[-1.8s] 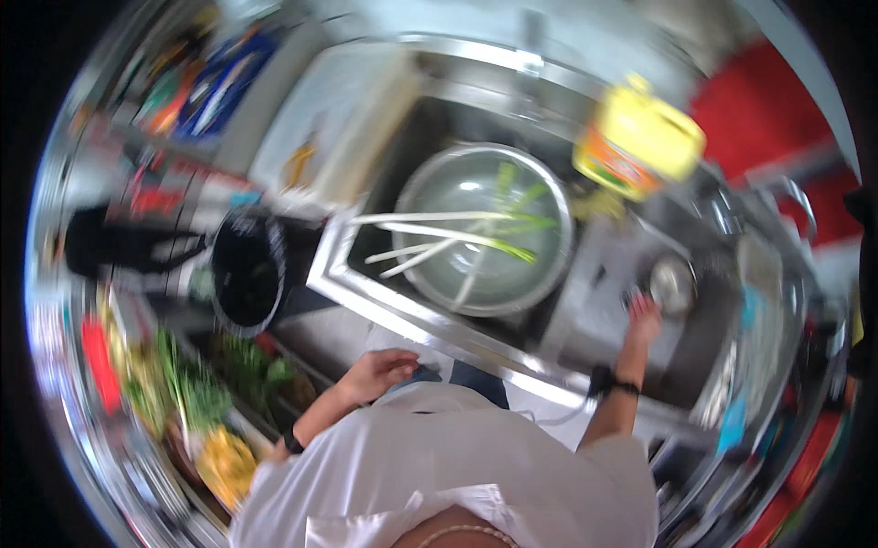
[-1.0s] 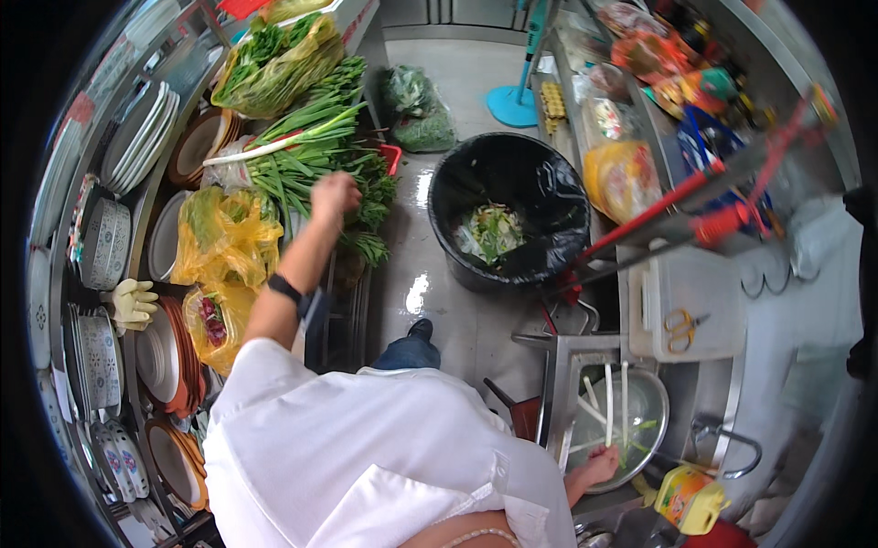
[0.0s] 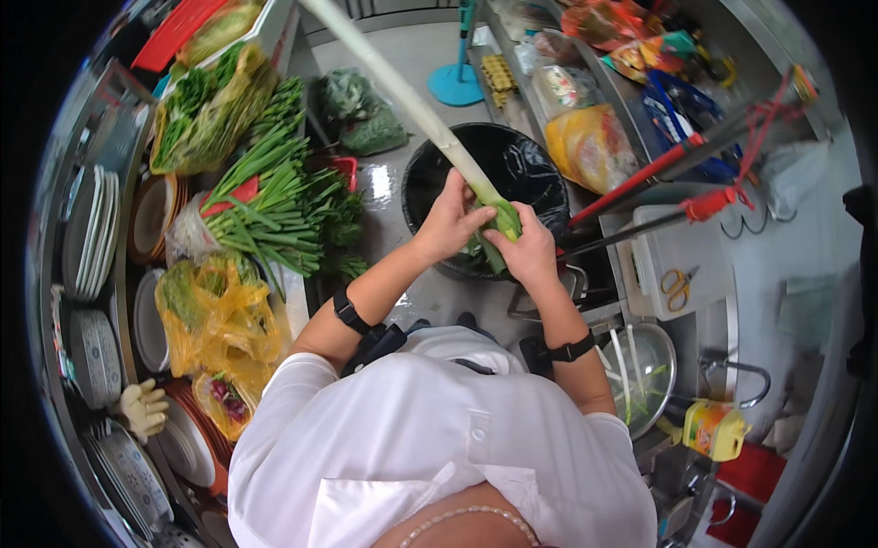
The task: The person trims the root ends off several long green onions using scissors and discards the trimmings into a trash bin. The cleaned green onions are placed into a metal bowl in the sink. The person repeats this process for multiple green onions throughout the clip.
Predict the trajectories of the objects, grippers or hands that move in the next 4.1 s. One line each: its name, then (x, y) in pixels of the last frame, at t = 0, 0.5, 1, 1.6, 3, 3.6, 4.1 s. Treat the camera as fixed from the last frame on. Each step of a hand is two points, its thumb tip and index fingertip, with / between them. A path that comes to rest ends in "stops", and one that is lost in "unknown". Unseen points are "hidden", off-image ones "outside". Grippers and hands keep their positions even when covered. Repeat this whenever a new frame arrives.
long green onion: (436, 130) (586, 218) (551, 168) (397, 132) (581, 158) (543, 128) (552, 112)
left hand: (492, 206)/(485, 169) (299, 23)/(295, 21) (547, 243)/(548, 235) (396, 202)/(390, 211) (483, 187)/(462, 190) (499, 209)/(492, 210) (494, 205)/(482, 201)
right hand: (483, 238)/(508, 205) (582, 295)/(595, 282) (546, 242)/(543, 230) (557, 213)/(560, 213) (523, 174)/(529, 174) (497, 189)/(502, 173) (493, 176)/(502, 170)

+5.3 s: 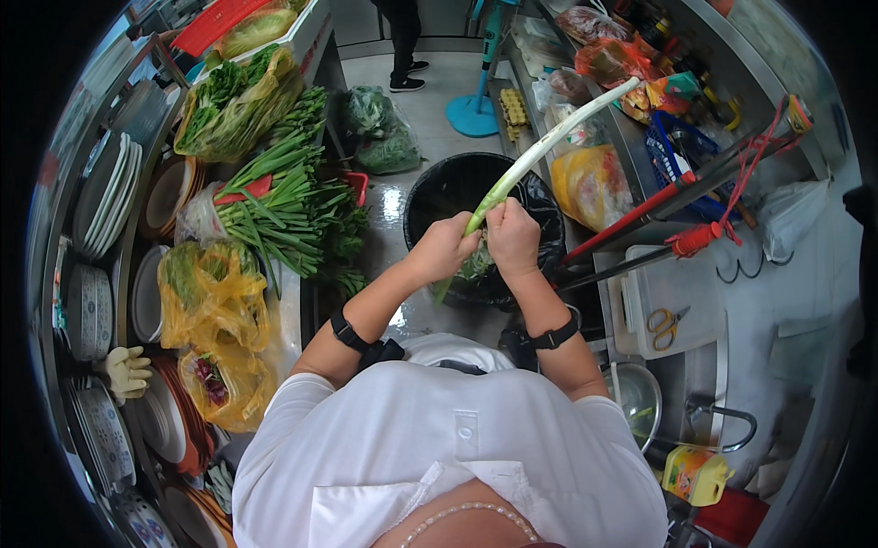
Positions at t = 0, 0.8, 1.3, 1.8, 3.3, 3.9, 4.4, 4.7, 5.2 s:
long green onion: (531, 158) (504, 185) (443, 227) (336, 270) (490, 208) (437, 229) (434, 232) (409, 238) (321, 293)
left hand: (480, 234)/(471, 233) (454, 237)/(468, 257) (388, 295)/(399, 307) (325, 316)/(331, 323) (434, 249)/(431, 232) (410, 240)/(418, 222) (401, 245)/(406, 227) (320, 287)/(318, 273) (267, 353)/(264, 346)
right hand: (493, 204)/(500, 214) (485, 208)/(499, 222) (570, 176)/(570, 190) (589, 171)/(583, 183) (455, 222)/(460, 215) (451, 225)/(454, 222) (510, 195)/(496, 209) (618, 177)/(611, 178) (649, 157)/(638, 159)

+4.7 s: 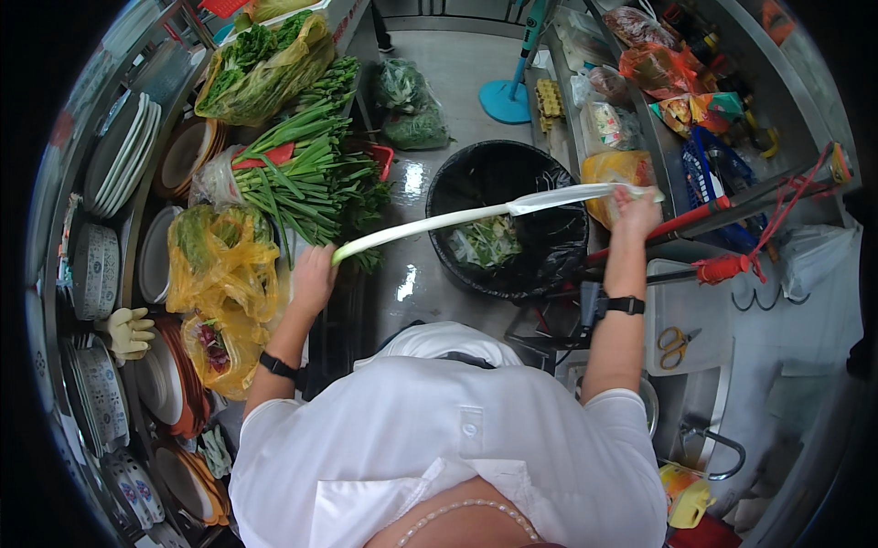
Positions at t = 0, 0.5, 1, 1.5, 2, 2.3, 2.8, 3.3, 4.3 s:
long green onion: (432, 223) (335, 267) (396, 199) (560, 213) (576, 228) (575, 206) (544, 185) (477, 203) (338, 264)
left hand: (335, 263)/(333, 249) (274, 324)/(270, 317) (335, 267)/(335, 262) (461, 232)/(461, 235) (493, 269)/(486, 274) (481, 268)/(482, 258) (459, 229)/(450, 201) (415, 248)/(415, 241) (303, 334)/(301, 336)
right hand: (651, 188)/(644, 187) (685, 172)/(673, 172) (482, 229)/(497, 207) (522, 209)/(526, 210) (514, 254)/(515, 249) (532, 206)/(534, 208) (474, 218)/(475, 224) (596, 174)/(575, 167) (649, 139)/(636, 140)

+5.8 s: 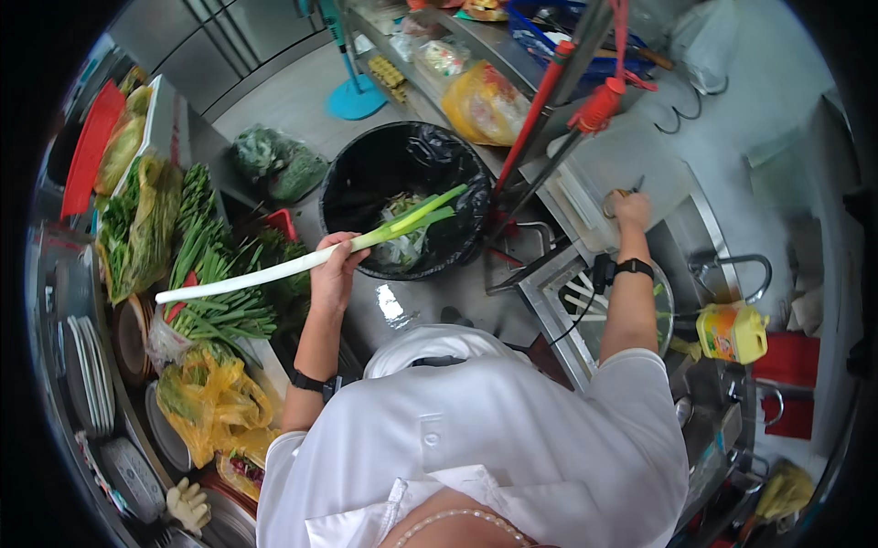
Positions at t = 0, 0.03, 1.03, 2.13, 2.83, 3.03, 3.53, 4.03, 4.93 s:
long green onion: (313, 259) (313, 261) (311, 282) (609, 218) (599, 304) (599, 304) (599, 304) (599, 304) hidden
yellow-handled scissors: (626, 199) (627, 197) (424, 269) (529, 372) (636, 340) (645, 316) (693, 289) (674, 254) (643, 195)
left hand: (346, 241)/(349, 236) (347, 243)/(349, 237) (353, 253)/(355, 247) (628, 280)/(639, 253) (469, 251)/(469, 250) (423, 252)/(419, 253) (437, 263)/(432, 264) (426, 271)/(425, 271) (178, 307)/(183, 313)
right hand: (619, 197)/(630, 203) (618, 197)/(629, 202) (418, 269)/(421, 263) (504, 369)/(511, 370) (623, 341)/(618, 342) (629, 323)/(624, 327) (694, 290)/(692, 289) (661, 258)/(670, 256) (649, 191)/(655, 194)

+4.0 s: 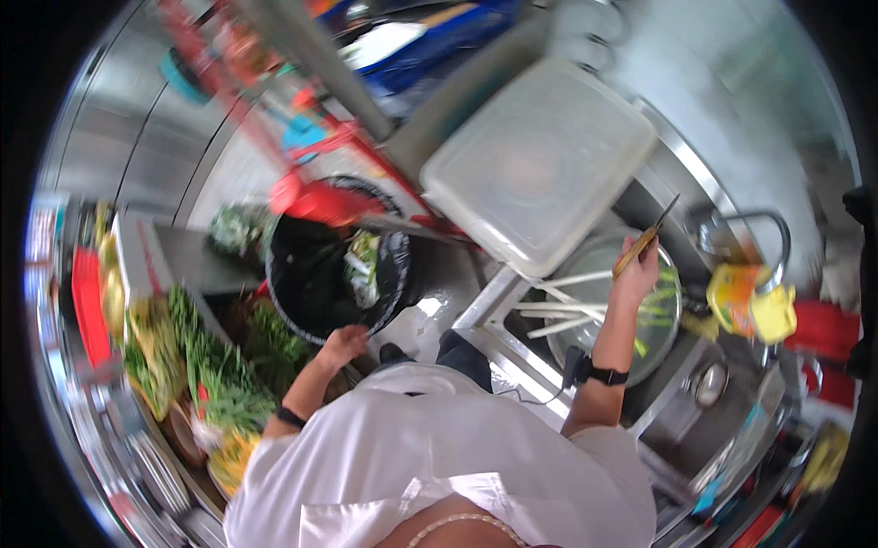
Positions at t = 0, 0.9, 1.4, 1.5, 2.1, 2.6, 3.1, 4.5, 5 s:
yellow-handled scissors: (645, 240) (581, 177) (556, 192) stops
bunch of long green onions: hidden hidden hidden hidden hidden hidden (182, 330) (174, 340) (211, 264)
left hand: (364, 335)/(369, 331) (204, 405)/(210, 408) (186, 347)/(189, 346) (187, 333)/(195, 334) (161, 335)/(167, 339) (166, 348)/(168, 347) (166, 341)/(171, 341) (138, 348)/(147, 351) (155, 336)/(161, 339)
right hand: (633, 242)/(648, 233) (581, 171)/(595, 169) (441, 231)/(456, 214) (424, 241)/(438, 224) (355, 281)/(361, 265) (204, 331)/(198, 319) (192, 331)/(176, 316) (178, 325)/(174, 320) (210, 246)/(199, 239)

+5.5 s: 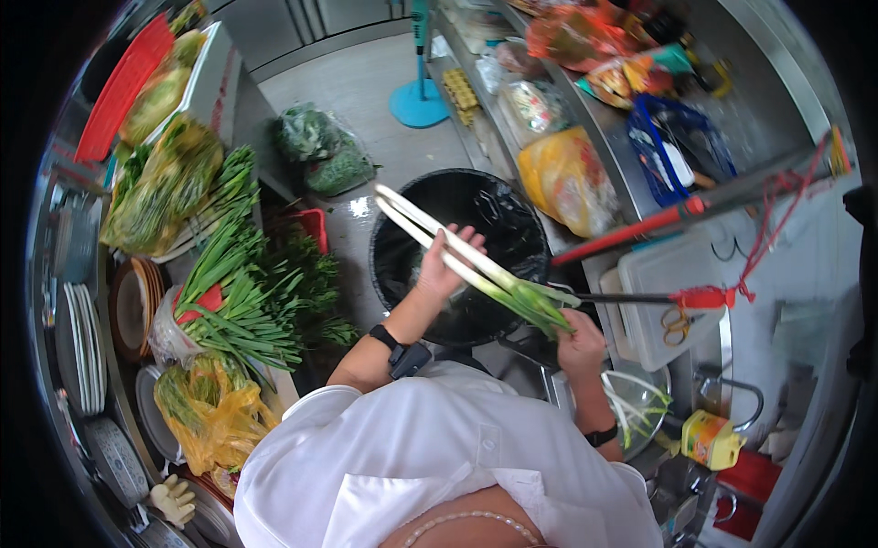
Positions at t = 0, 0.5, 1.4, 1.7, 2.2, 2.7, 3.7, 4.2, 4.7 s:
yellow-handled scissors: (679, 323) (679, 323) (679, 323) (679, 323) (681, 320) (676, 345) (508, 336) stops
bunch of long green onions: (473, 264) (467, 212) (460, 278) (452, 290) (409, 289) (405, 296) (398, 328) (387, 326) (392, 333)
left hand: (437, 229)/(460, 230) (480, 232)/(475, 220) (459, 293)/(456, 293) (443, 320)/(443, 318) (398, 321)/(392, 320) (386, 314)/(383, 306) (385, 345)/(381, 337) (381, 348)/(371, 339) (378, 351)/(375, 341)
right hand: (562, 326)/(564, 311) (542, 256)/(549, 231) (500, 248)/(493, 244) (506, 255)/(497, 250) (668, 321)/(670, 327) (673, 338)/(668, 350) (493, 347)/(505, 342) stops

